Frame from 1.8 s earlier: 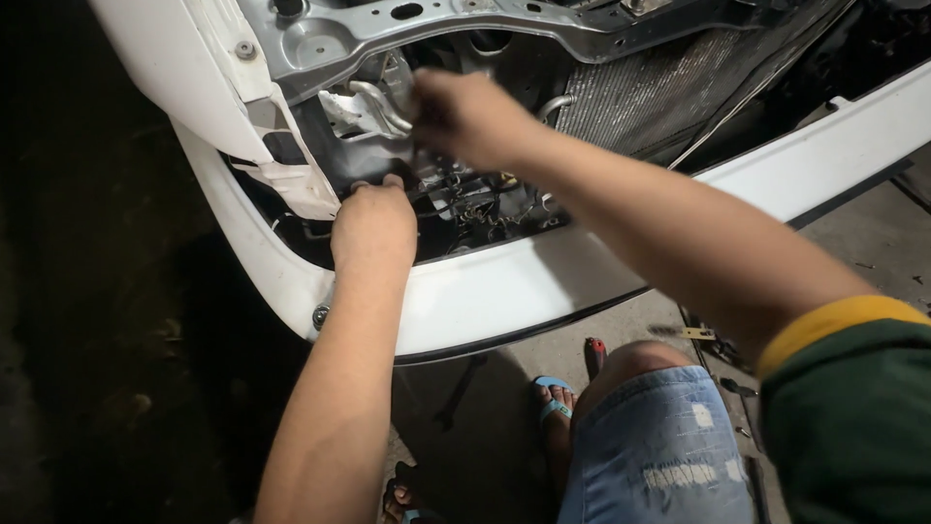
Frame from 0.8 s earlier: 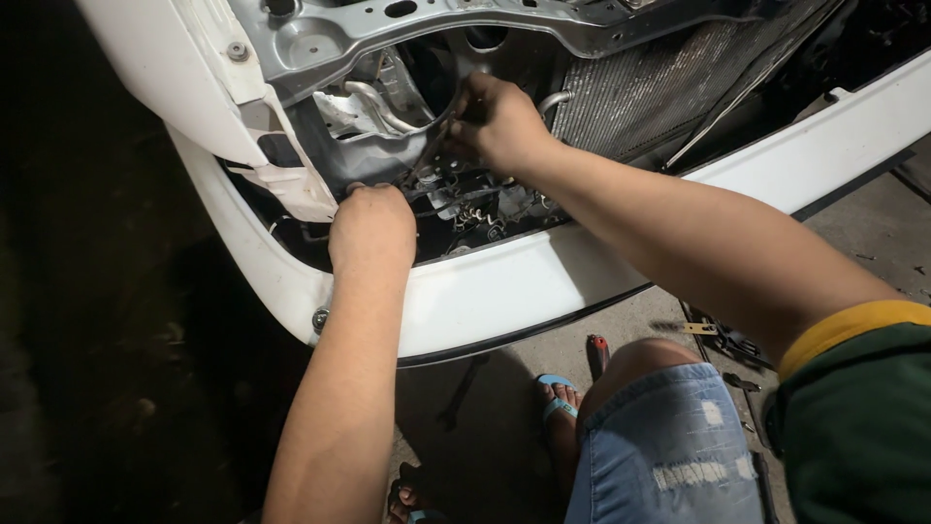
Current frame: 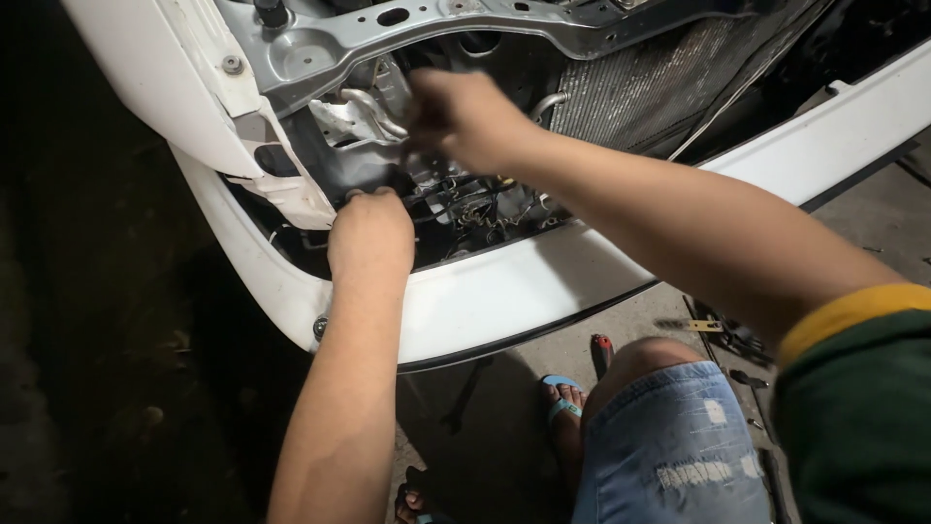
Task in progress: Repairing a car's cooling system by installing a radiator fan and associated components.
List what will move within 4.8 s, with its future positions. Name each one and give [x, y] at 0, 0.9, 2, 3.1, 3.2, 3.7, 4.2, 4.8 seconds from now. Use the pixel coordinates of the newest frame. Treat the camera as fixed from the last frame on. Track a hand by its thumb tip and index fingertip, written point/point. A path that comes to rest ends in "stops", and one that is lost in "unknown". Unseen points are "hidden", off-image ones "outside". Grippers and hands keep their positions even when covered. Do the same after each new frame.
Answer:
metal wrench: [410, 143] [421, 151] [359, 150] hidden hidden [550, 119] [575, 151] [585, 166]
black wiring harness with yellow relay: [499, 183] [499, 183] [499, 183] [499, 183] [499, 183] [499, 183] [499, 183] [561, 190]
left hand: [387, 215]/[381, 212] [401, 239]/[384, 213] [387, 226]/[384, 227] [389, 234]/[382, 230] [394, 240]/[381, 231] [393, 239]/[371, 217] [391, 241]/[372, 218] [407, 192]/[408, 195]
right hand: [417, 133]/[416, 120] [441, 127]/[438, 97] [365, 151]/[354, 137] [370, 164]/[360, 159] [374, 158]/[367, 150] [570, 79]/[570, 55] [614, 88]/[606, 76] [618, 105]/[606, 90]

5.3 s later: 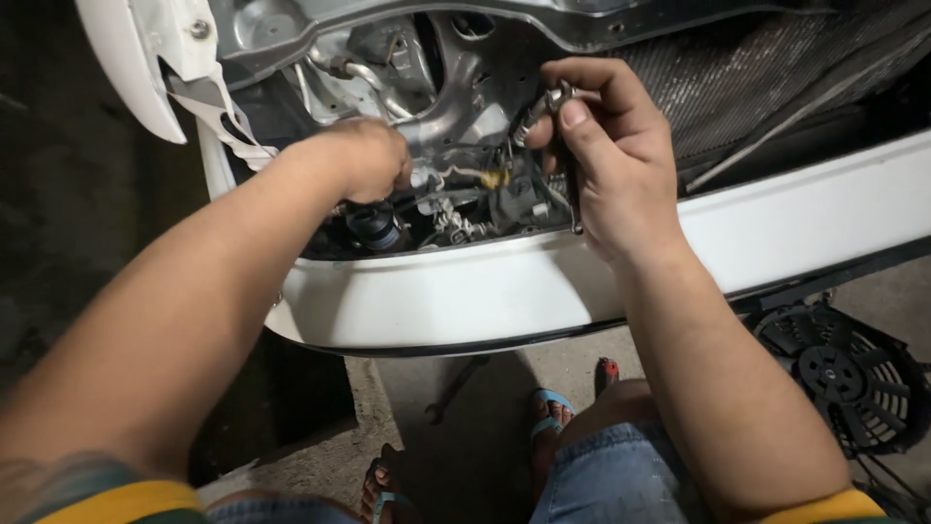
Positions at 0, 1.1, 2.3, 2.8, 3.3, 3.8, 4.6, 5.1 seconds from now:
metal wrench: [569, 163] hidden hidden hidden [405, 97] [391, 107] [386, 125] [383, 124]
black wiring harness with yellow relay: [492, 178] [455, 220] [447, 210] [440, 211] [437, 216] [445, 209] [448, 202] [449, 236]
left hand: [375, 183]/[397, 183] [365, 184]/[399, 181] [393, 163]/[393, 165] [388, 180]/[413, 164] [376, 194]/[380, 166] [362, 202]/[363, 176] [357, 201]/[360, 176] [388, 235]/[398, 183]
right hand: [567, 101]/[554, 73] [466, 204]/[479, 115] [469, 187]/[466, 130] [484, 171]/[467, 108] [369, 35]/[381, 56] [405, 91]/[396, 88] [418, 119]/[420, 118] [323, 145]/[332, 145]

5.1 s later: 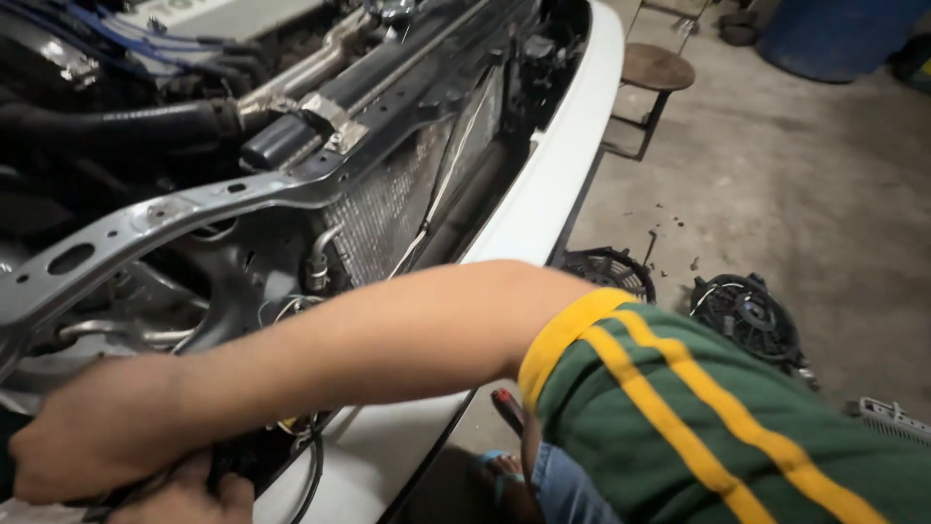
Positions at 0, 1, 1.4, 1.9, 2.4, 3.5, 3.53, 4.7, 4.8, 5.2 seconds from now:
metal wrench: [137, 394] [130, 399] [166, 382] [148, 390] hidden [170, 378] [169, 379] [145, 393] [132, 400] [125, 403]
black wiring harness with yellow relay: [294, 419] [251, 410] [251, 413] [245, 416] [252, 414] stops
left hand: [229, 484]/[193, 428] [171, 493]/[153, 444] [170, 494]/[153, 449] [167, 499]/[149, 456] [178, 491]/[159, 473] [172, 497]/[156, 455] [172, 497]/[157, 454] [168, 496]/[151, 455] [171, 496]/[152, 454] [181, 489]/[162, 473]
right hand: [65, 483]/[78, 470] [133, 403]/[113, 386] [173, 350]/[130, 340] [152, 345]/[123, 359] [101, 459]/[67, 455] [196, 348]/[185, 322] [197, 347]/[185, 324] [154, 351]/[121, 339] [131, 374]/[103, 357] [89, 473]/[70, 466]

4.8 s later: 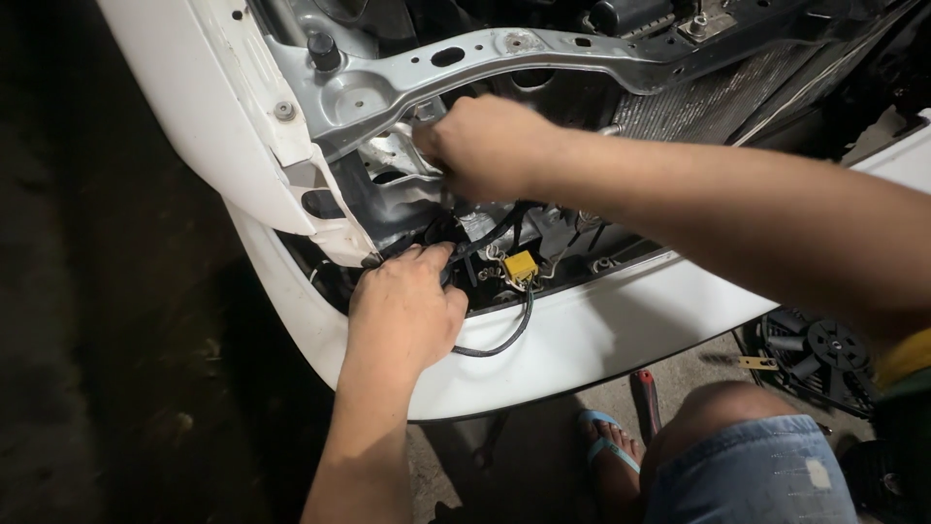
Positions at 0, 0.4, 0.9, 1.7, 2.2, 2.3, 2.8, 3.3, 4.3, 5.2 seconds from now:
metal wrench: [444, 201] [442, 200] [440, 199] [473, 194] [475, 195] [469, 194] [477, 196] [438, 207] [470, 198] hidden
left hand: [447, 289]/[440, 249] [452, 289]/[440, 268] [447, 289]/[441, 249] [454, 289]/[447, 248] [452, 290]/[444, 250] [452, 289]/[444, 251] [454, 295]/[439, 258] [456, 300]/[441, 264] stops
right hand: [455, 180]/[443, 156] [403, 237]/[394, 224] [453, 188]/[451, 161] [496, 184]/[499, 157] [491, 181]/[492, 153] [485, 180]/[487, 152] [514, 181]/[511, 161] [436, 186]/[417, 171] [493, 177]/[490, 156] [409, 249]/[400, 236]

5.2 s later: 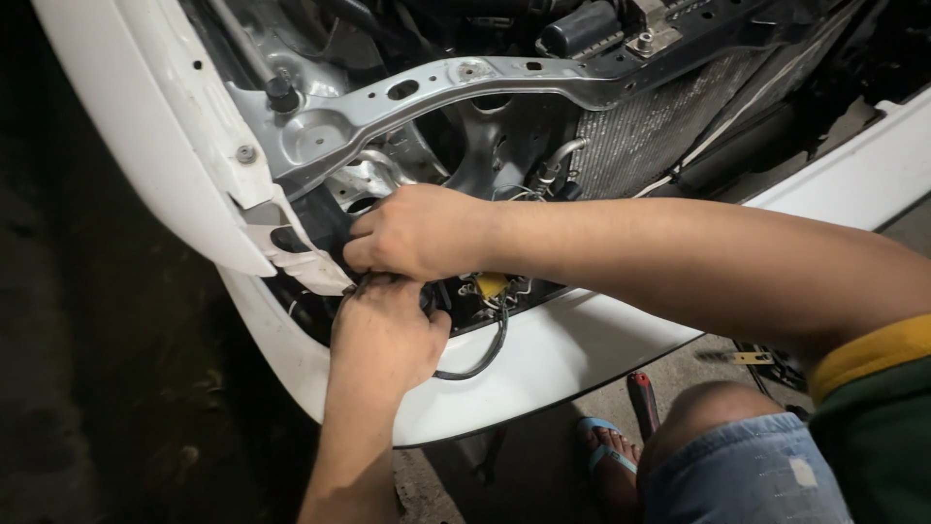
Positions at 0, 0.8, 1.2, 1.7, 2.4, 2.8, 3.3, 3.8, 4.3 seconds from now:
metal wrench: hidden [411, 240] [449, 214] [448, 218] hidden hidden [417, 262] hidden hidden
black wiring harness with yellow relay: [492, 284] [490, 283] [488, 284] [491, 281] [492, 282] [494, 289] [491, 287] [491, 219] [500, 215]
left hand: [440, 310]/[420, 282] [434, 313]/[417, 273] [428, 313]/[414, 283] [430, 313]/[415, 278] [437, 314]/[417, 277] [434, 317]/[414, 271] [339, 329]/[341, 313] [354, 319]/[334, 324] [337, 324]/[322, 331]
right hand: [384, 269]/[375, 257] [412, 231]/[379, 226] [462, 198]/[464, 176] [488, 193]/[501, 187] [375, 271]/[372, 253] [374, 238]/[363, 226] [493, 167]/[469, 186] [404, 275]/[397, 269] [417, 286]/[397, 264]

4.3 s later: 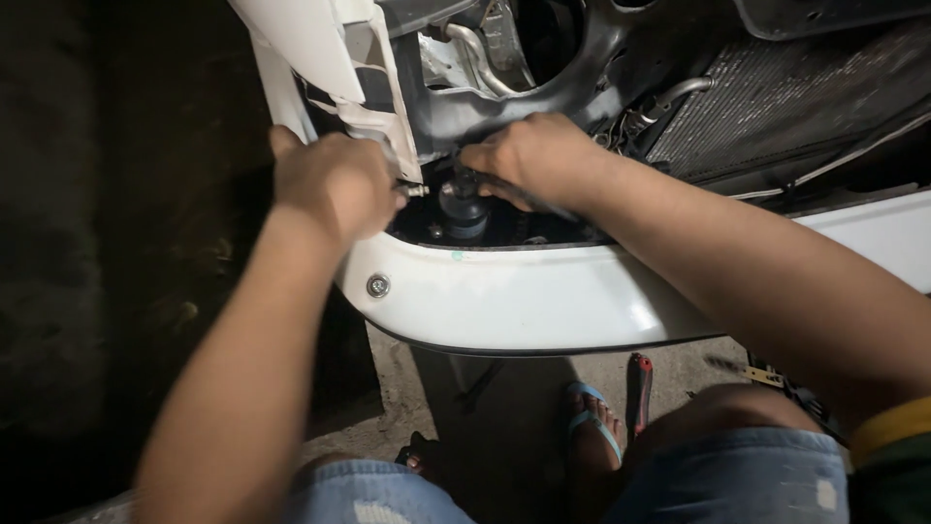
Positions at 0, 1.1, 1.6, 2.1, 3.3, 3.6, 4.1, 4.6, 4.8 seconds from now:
black wiring harness with yellow relay: [611, 143] [588, 196] [588, 199] [604, 189] [616, 168] [615, 158] [623, 161] [595, 177] [602, 183]
left hand: [398, 198]/[378, 200] [474, 173]/[466, 152] [477, 101]/[484, 73] [482, 158]/[473, 119] unknown
right hand: [487, 192]/[473, 164] [522, 148]/[522, 129] [530, 112]/[528, 83] [608, 114]/[589, 121] [581, 117]/[580, 95] [591, 123]/[609, 98] [577, 108]/[591, 81] [550, 105]/[556, 84] [552, 103]/[553, 87]

